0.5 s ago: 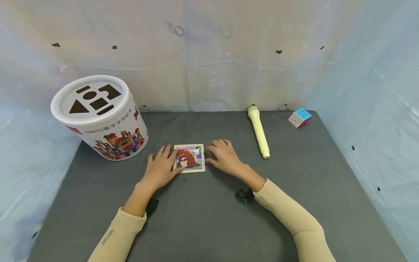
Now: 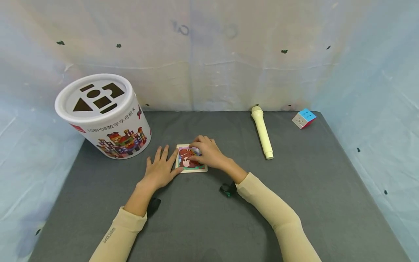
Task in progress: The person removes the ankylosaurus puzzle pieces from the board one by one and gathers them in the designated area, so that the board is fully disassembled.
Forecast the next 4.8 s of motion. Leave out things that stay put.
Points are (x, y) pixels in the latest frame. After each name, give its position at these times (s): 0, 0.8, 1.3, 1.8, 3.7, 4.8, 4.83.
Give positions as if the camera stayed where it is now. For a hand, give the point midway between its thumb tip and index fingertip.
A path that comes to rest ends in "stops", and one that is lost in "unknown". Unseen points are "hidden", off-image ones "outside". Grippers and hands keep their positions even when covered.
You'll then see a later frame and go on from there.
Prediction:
pink and brown corner puzzle piece: (183, 150) (182, 150) (182, 151) (183, 150) (211, 146) stops
right hand: (185, 154) (178, 152) (177, 152) (177, 149) (206, 142) (207, 146) (207, 147)

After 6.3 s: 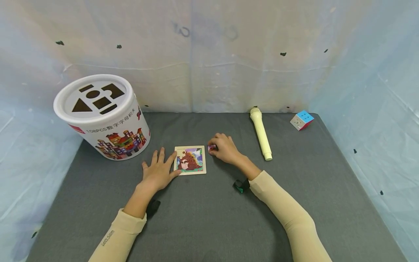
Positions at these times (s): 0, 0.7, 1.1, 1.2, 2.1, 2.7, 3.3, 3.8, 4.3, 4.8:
purple and brown edge puzzle piece: (191, 152) (191, 152) (191, 152) (191, 152) (189, 152) (189, 151) (191, 150) (211, 146) (222, 148) (223, 149)
right hand: (205, 150) (205, 149) (189, 151) (185, 153) (181, 157) (182, 152) (184, 150) (205, 145) (217, 147) (218, 148)

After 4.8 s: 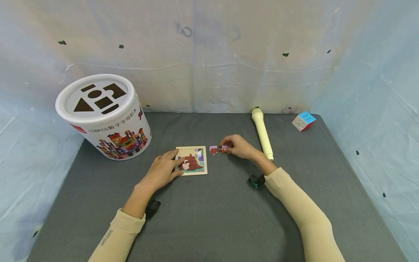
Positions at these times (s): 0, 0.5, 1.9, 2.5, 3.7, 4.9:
purple, white and green corner puzzle piece: (200, 152) (200, 152) (200, 152) (200, 152) (199, 153) (210, 143)
right hand: (220, 149) (218, 149) (219, 150) (208, 149) (193, 157) (205, 141)

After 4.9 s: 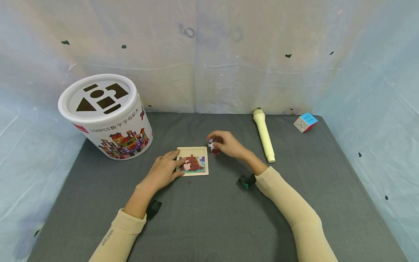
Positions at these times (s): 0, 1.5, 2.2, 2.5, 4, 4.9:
purple, white and green corner puzzle piece: (211, 144) (237, 149) stops
right hand: (207, 142) (232, 149) (232, 150) (232, 150) (186, 157) (181, 160)

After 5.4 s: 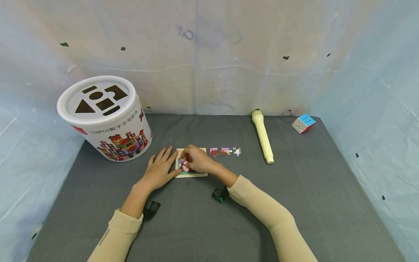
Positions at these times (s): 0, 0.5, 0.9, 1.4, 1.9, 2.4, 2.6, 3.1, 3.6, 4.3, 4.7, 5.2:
blue and brown dinosaur-face puzzle piece: (184, 162) (184, 162) (185, 161) (186, 160) (207, 158) (214, 163) (215, 164) (215, 164) (215, 165) (215, 165) hidden hidden
right hand: (180, 162) (180, 160) (181, 160) (183, 155) (204, 155) (211, 163) (212, 165) (211, 163) (211, 165) (210, 164) (195, 161) (185, 164)

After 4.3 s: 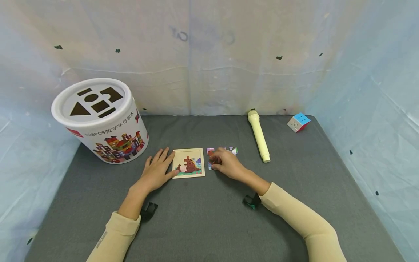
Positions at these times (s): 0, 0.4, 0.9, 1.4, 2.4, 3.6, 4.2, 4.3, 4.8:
dark brown dinosaur-body puzzle piece: (189, 164) (189, 164) (189, 163) (189, 163) (189, 162) (192, 158) (223, 157) (225, 160) (226, 163)
right hand: (207, 164) (192, 161) (182, 164) (182, 165) (183, 165) (186, 158) (217, 158) (221, 160) (221, 163)

